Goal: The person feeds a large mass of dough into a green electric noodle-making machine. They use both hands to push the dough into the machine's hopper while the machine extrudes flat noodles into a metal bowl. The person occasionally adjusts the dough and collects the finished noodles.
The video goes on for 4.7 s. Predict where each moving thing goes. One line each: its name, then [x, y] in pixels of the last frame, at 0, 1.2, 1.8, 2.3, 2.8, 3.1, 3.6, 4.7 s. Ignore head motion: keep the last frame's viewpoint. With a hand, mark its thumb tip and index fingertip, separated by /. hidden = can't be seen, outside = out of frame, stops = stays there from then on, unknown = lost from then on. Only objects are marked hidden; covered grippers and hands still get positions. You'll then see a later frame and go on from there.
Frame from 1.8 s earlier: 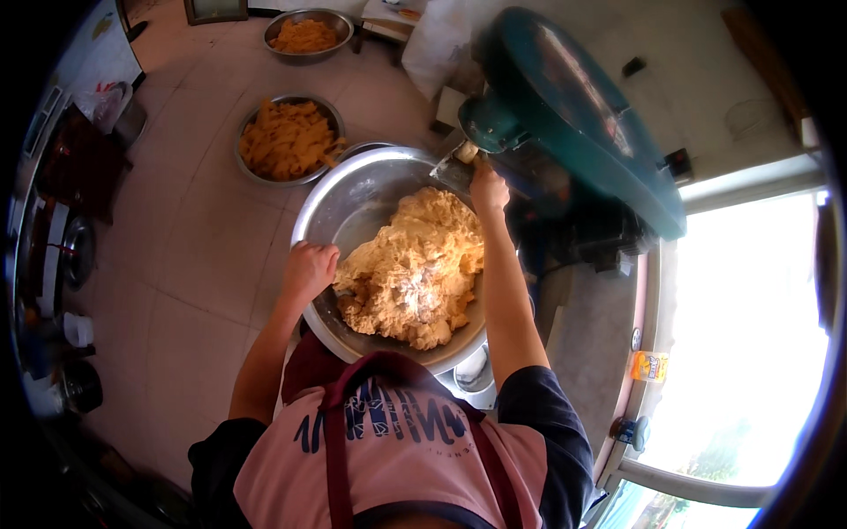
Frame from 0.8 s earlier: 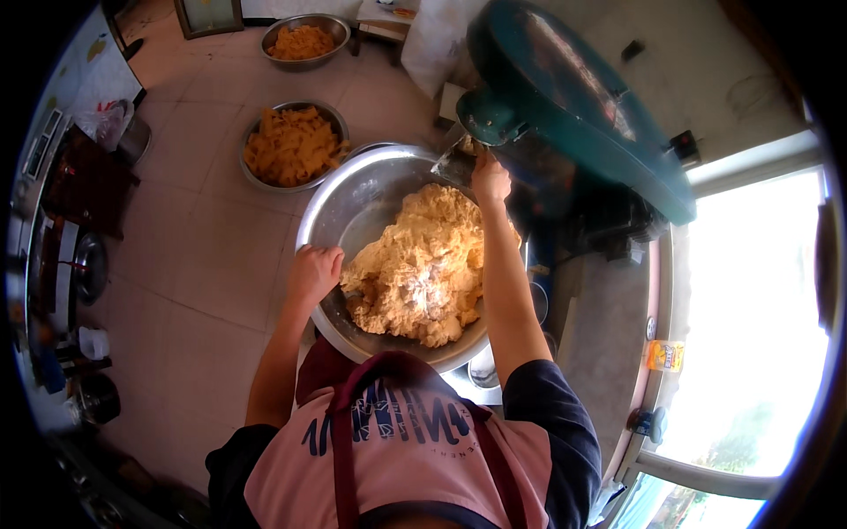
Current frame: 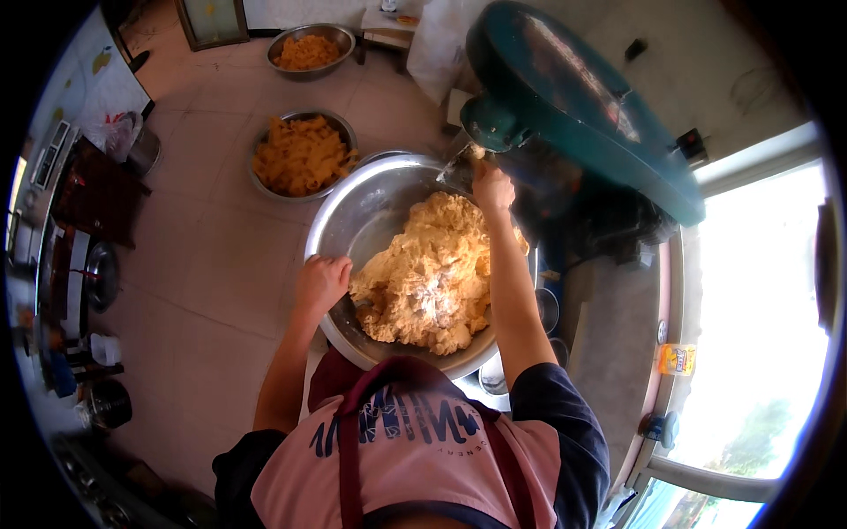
large mass of orange dough: [430, 275] [430, 275] [435, 278] [438, 283] [429, 278] [401, 291] [440, 273] [439, 266]
short wooden pushing stick: [479, 161] [484, 226] [511, 284] [511, 283] [497, 276] [498, 279] [500, 277] [506, 276]
left hand: [346, 266]/[344, 268] [350, 265]/[341, 270] [490, 258]/[500, 219] [487, 248]/[497, 226] [393, 283]/[406, 262] [340, 318]/[353, 295] [403, 311]/[411, 275] [394, 324]/[386, 309]
right hand: [478, 162]/[481, 169] [480, 240]/[494, 243] [503, 294]/[508, 302] [503, 291]/[510, 297] stops

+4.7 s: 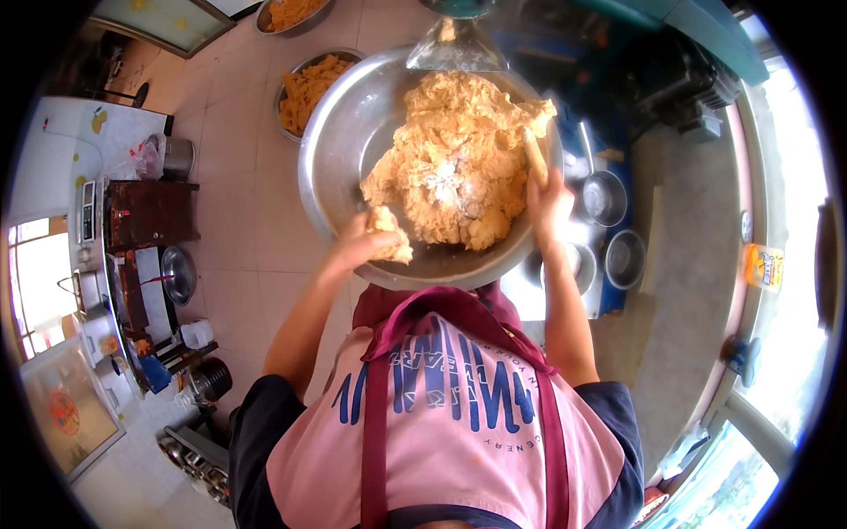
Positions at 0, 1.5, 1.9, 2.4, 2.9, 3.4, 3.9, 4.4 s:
short wooden pushing stick: [536, 157] [492, 64] [471, 38] [463, 35] [469, 29] hidden hidden hidden
handful of dough: [389, 234] [452, 32] [458, 27] [452, 24] [455, 31] [462, 22] [475, 23] [461, 18]
left hand: [403, 235]/[396, 220] [430, 124]/[427, 115] [338, 186]/[336, 180] [320, 190]/[312, 183] [345, 212]/[329, 207] [333, 189]/[323, 175] [395, 195]/[398, 189] [404, 212]/[404, 209]
right hand: [533, 177]/[543, 180] [498, 72]/[502, 66] [477, 43]/[485, 44] [462, 40]/[466, 41] [472, 42]/[462, 16] [473, 36]/[470, 20] [497, 40]/[509, 37] [483, 34]/[499, 32]

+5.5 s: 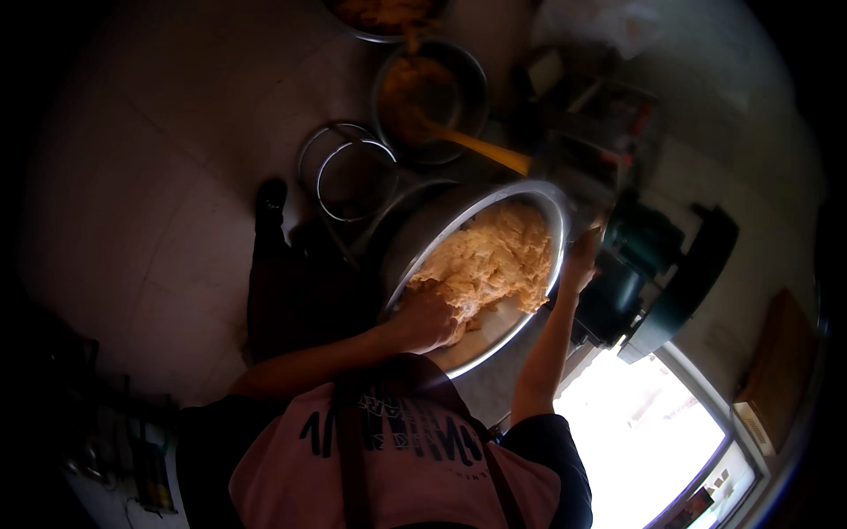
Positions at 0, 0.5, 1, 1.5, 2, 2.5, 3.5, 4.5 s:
large mass of orange dough: [490, 262] [490, 262] [490, 262] [490, 262] [490, 262] [490, 262] [490, 262] [472, 262]
short wooden pushing stick: [598, 227] [594, 229] hidden hidden hidden hidden hidden [508, 311]
left hand: [445, 332]/[439, 327] [439, 334]/[430, 327] [436, 309]/[437, 300] [431, 296]/[422, 290] [437, 287]/[425, 280] [435, 284]/[426, 278] [430, 277]/[414, 266] [422, 282]/[446, 289]
right hand: [578, 243]/[589, 231] [578, 248]/[586, 239] [578, 251]/[580, 255] [578, 236]/[573, 235] [587, 233]/[583, 228] [575, 230]/[571, 227] [581, 243]/[581, 241] [499, 324]/[509, 316]

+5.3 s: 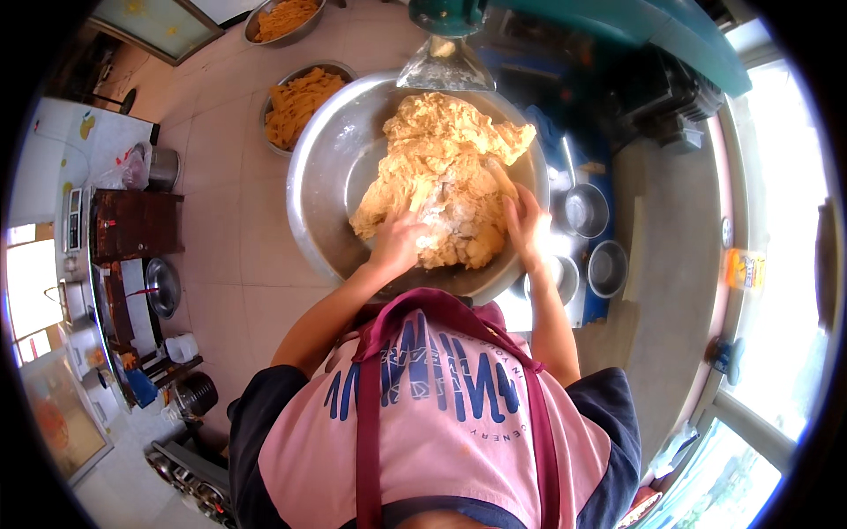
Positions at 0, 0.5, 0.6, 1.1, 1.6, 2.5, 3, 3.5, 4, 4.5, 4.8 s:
short wooden pushing stick: [503, 181] [518, 179] [520, 174] [517, 178] [497, 174] [455, 196] [484, 37] [446, 68] hidden hidden hidden
ragged chunk of dough: hidden hidden hidden hidden [375, 226] [349, 186] [433, 60] [440, 55] [446, 49] [457, 49] [434, 50]
left hand: [411, 243]/[427, 233] [411, 255]/[404, 210] [442, 264]/[454, 217] [491, 236]/[505, 218] [389, 202]/[395, 195] [377, 187]/[362, 180] [359, 234]/[358, 230] [366, 242]/[365, 245] [375, 249]/[372, 256] stops
right hand: [507, 200]/[517, 184] [517, 198]/[524, 186] [520, 196]/[525, 185] [518, 197]/[526, 185] [493, 195]/[500, 189] [412, 217]/[438, 191] [465, 59]/[483, 56] [448, 78]/[448, 71] [439, 61]/[450, 62] [464, 63]/[474, 66] [441, 65]/[454, 68]

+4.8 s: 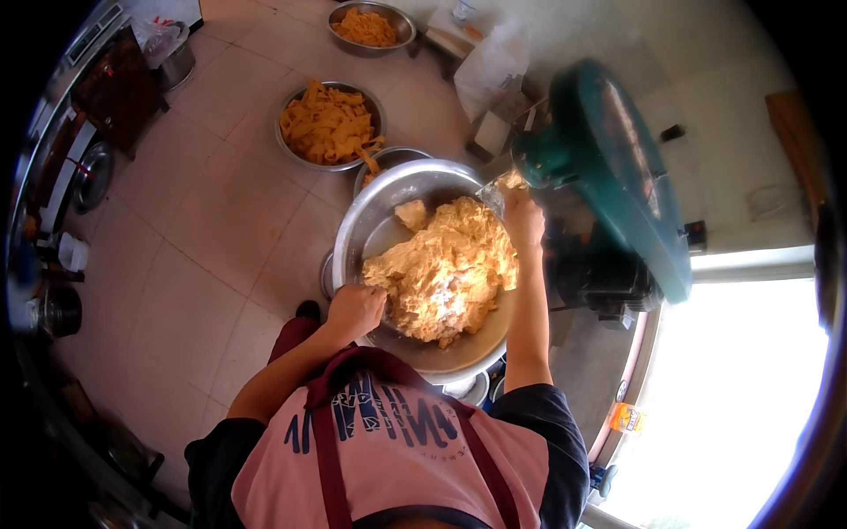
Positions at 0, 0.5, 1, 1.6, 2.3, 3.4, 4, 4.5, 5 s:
short wooden pushing stick: hidden [516, 192] [509, 196] [177, 303] [196, 285] [172, 253] [301, 296] [345, 289] [376, 284]
tiny dough scrap: hidden hidden hidden [216, 213] [278, 233] [260, 265] hidden hidden hidden
left hand: [384, 300]/[376, 303] [384, 295]/[377, 297] [378, 270]/[383, 265] [158, 271]/[160, 273] [188, 280]/[190, 282] [203, 223]/[202, 226] [352, 275]/[350, 274] [436, 299]/[443, 279] [422, 254]/[427, 238]
right hand: [508, 194]/[511, 199] [519, 191]/[525, 198] [502, 197]/[508, 194] [225, 265]/[229, 260] [277, 242]/[283, 235] [273, 253]/[265, 260] [458, 347]/[446, 344] [466, 324]/[470, 327] [467, 274]/[466, 272]

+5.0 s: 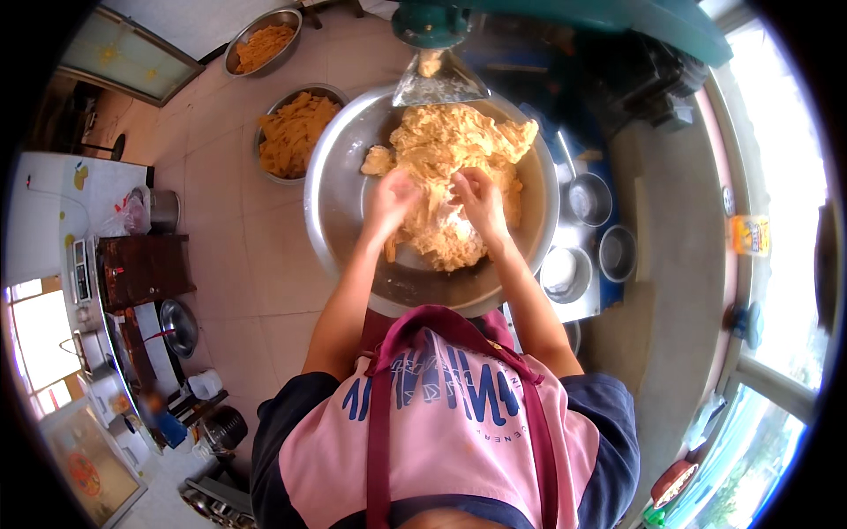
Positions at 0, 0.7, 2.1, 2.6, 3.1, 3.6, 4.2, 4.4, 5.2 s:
short wooden pushing stick: [390, 247] [367, 205] [466, 79] [512, 113] [453, 68] [457, 72] [433, 61] [463, 65] [444, 59]
small lump of dough: [377, 161] [372, 128] [412, 64] [425, 66] [437, 61] [441, 62] [428, 56] [439, 57] [437, 55]
left hand: [410, 191]/[404, 173] [380, 136]/[385, 146] [455, 117]/[428, 71] [479, 119]/[445, 75] [418, 181]/[419, 176] [414, 205]/[411, 206] [409, 206]/[409, 208] [409, 203]/[410, 206] [405, 210]/[407, 207]
right hand: [453, 181]/[456, 178] [395, 149]/[415, 116] [478, 87]/[483, 84] [522, 127]/[524, 128] [455, 75]/[457, 72] [460, 78]/[448, 64] [434, 65]/[444, 65] [455, 69]/[463, 67] [448, 70]/[451, 64]

